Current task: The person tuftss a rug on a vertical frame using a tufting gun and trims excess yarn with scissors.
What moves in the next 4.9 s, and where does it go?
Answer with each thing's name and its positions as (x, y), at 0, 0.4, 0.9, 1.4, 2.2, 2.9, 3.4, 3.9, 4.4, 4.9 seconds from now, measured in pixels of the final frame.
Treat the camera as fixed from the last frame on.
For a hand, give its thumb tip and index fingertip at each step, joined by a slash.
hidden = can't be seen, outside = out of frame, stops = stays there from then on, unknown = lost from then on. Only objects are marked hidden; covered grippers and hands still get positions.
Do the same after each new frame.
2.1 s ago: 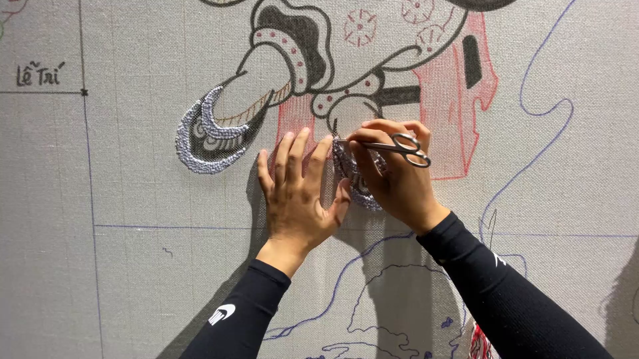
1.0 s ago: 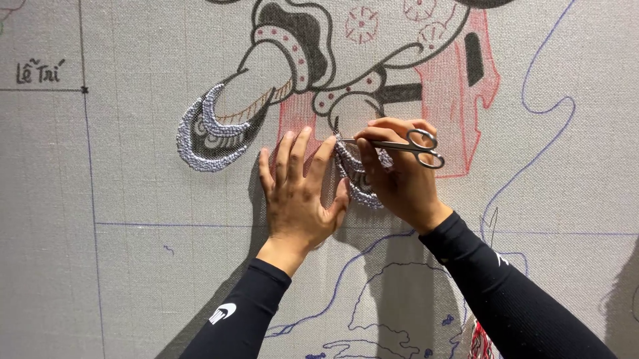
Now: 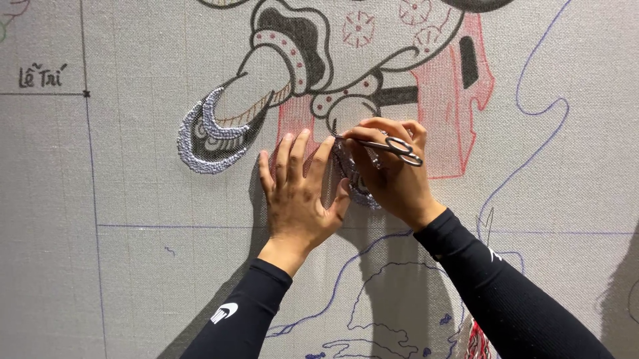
small metal scissors: (382, 147) (383, 147) (403, 150) (466, 189) (473, 208) (464, 222) (445, 229) (461, 236) (433, 234) (441, 236)
left hand: (346, 184)/(329, 139) (347, 182)/(329, 137) (343, 182)/(329, 140) (339, 212)/(323, 160) (362, 259)/(343, 204) (374, 270)/(378, 222) (380, 263)/(380, 215) (378, 263)/(379, 217) (377, 261)/(374, 212) (376, 261)/(374, 215)
right hand: (349, 148)/(348, 136) (349, 146)/(349, 135) (364, 145)/(363, 138) (426, 180)/(418, 176) (435, 200)/(425, 190) (425, 211)/(419, 208) (412, 220)/(409, 215) (422, 221)/(418, 218) (400, 224)/(400, 216) (406, 223)/(404, 218)

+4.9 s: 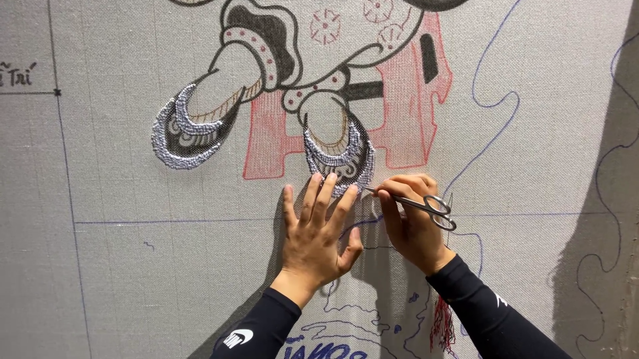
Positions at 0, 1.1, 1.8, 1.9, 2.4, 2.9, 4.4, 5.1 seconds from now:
small metal scissors: (411, 203) (421, 204) (413, 212) (412, 211) (398, 198) (402, 203) (396, 193) (400, 194)
right hand: (380, 193)/(378, 189) (388, 194)/(386, 190) (379, 201)/(377, 197) (381, 200)/(378, 196) (368, 194)/(369, 186) stops

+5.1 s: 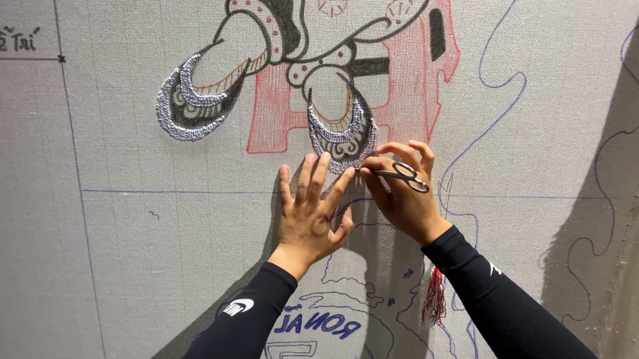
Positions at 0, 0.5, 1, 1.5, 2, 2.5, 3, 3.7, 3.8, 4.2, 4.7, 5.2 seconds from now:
small metal scissors: (393, 175) (429, 154) (397, 144) (388, 148) (392, 149) (394, 155) (402, 150) (389, 153) (384, 154) (395, 153) (433, 121) (445, 105)
left hand: (349, 212)/(352, 169) (345, 202)/(345, 162) (339, 182)/(334, 139) (339, 180)/(334, 138) (338, 179)/(333, 138) (339, 181)/(329, 137) (338, 182)/(326, 138) (337, 189)/(333, 147) (337, 189)/(335, 146) (338, 186)/(336, 141) (356, 174)/(353, 129) (359, 129)/(349, 102)
right hand: (364, 175)/(364, 167) (395, 144)/(390, 142) (361, 137)/(361, 133) (356, 143)/(356, 137) (359, 143)/(360, 137) (355, 147)/(357, 144) (365, 143)/(363, 140) (354, 148)/(357, 143) (352, 150)/(354, 146) (358, 146)/(358, 141) (397, 109)/(389, 109) (410, 95)/(401, 96)

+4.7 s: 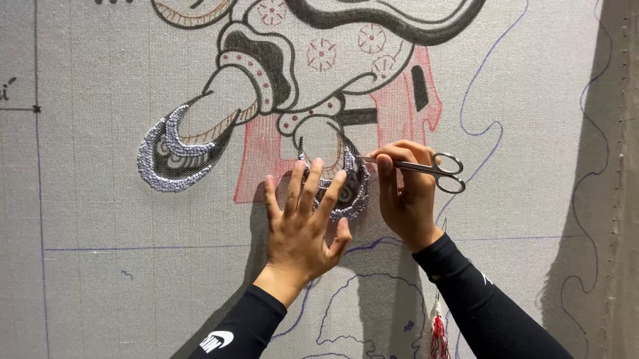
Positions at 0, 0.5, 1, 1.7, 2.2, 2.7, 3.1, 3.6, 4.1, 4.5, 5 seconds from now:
small metal scissors: (415, 167) (425, 152) (429, 145) (406, 151) (421, 154) (425, 152) (419, 156) (423, 152) (419, 150) (421, 149) (433, 146)
left hand: (345, 219)/(340, 175) (346, 175)/(335, 150) (356, 144)/(352, 144) (356, 166)/(349, 137) (357, 172)/(351, 139) (357, 174)/(351, 140) (351, 175)/(343, 136) (346, 175)/(347, 138) (346, 178)/(349, 137) (349, 183)/(352, 137) (343, 186)/(343, 136)
right hand: (381, 156)/(374, 156) (391, 143)/(384, 144) (395, 138)/(386, 141) (373, 148)/(372, 144) (386, 150)/(382, 148) (388, 148)/(383, 144) (384, 149)/(380, 145) (390, 144)/(386, 141) (386, 144)/(383, 139) (386, 145)/(383, 141) (399, 138)/(393, 138)

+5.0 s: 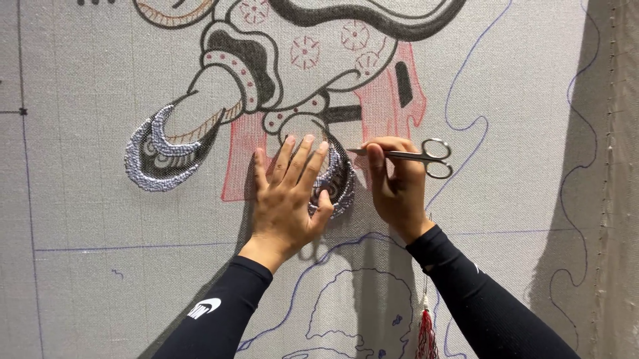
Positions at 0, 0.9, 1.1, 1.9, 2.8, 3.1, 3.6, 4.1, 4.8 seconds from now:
small metal scissors: (403, 156) (426, 192) (413, 210) (338, 178) (331, 180) (335, 175) (335, 177) (335, 176) (410, 167)
left hand: (323, 194)/(321, 146) (322, 232)/(267, 176) (323, 243)/(272, 186) (313, 216)/(280, 164) (315, 217)/(285, 165) stops
right hand: (370, 149)/(366, 148) (398, 179)/(388, 177) (384, 200)/(374, 195) (307, 175)/(306, 168) (300, 176)/(299, 167) (305, 173)/(305, 165) (302, 174)/(302, 166) (304, 176)/(303, 168) (389, 163)/(372, 167)

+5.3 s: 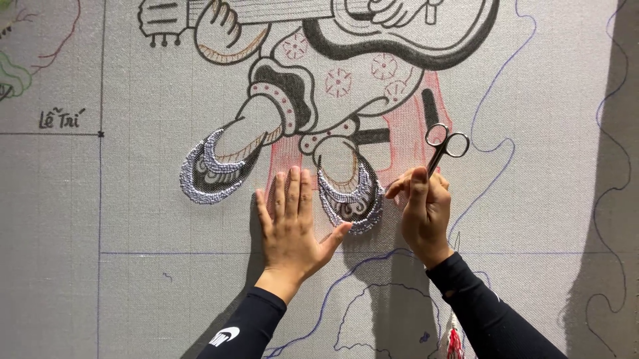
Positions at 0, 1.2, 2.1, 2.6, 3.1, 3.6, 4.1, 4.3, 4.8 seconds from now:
small metal scissors: (431, 168) (427, 178) (416, 175) (419, 174) (418, 174) (415, 176) (411, 178) (413, 179) (418, 220)
left hand: (349, 226)/(303, 172) (342, 214)/(305, 169) (341, 213)/(304, 167) (342, 210)/(309, 167) (338, 194)/(305, 152) (343, 206)/(313, 165) (347, 192)/(317, 144) (352, 194)/(327, 148) (342, 234)/(309, 181)
right hand: (421, 170)/(392, 195) (417, 180)/(405, 212) (406, 179)/(401, 211) (408, 179)/(402, 211) (408, 179)/(405, 212) (405, 181)/(404, 212) (402, 183)/(400, 212) (404, 184)/(406, 214) (412, 217)/(408, 254)

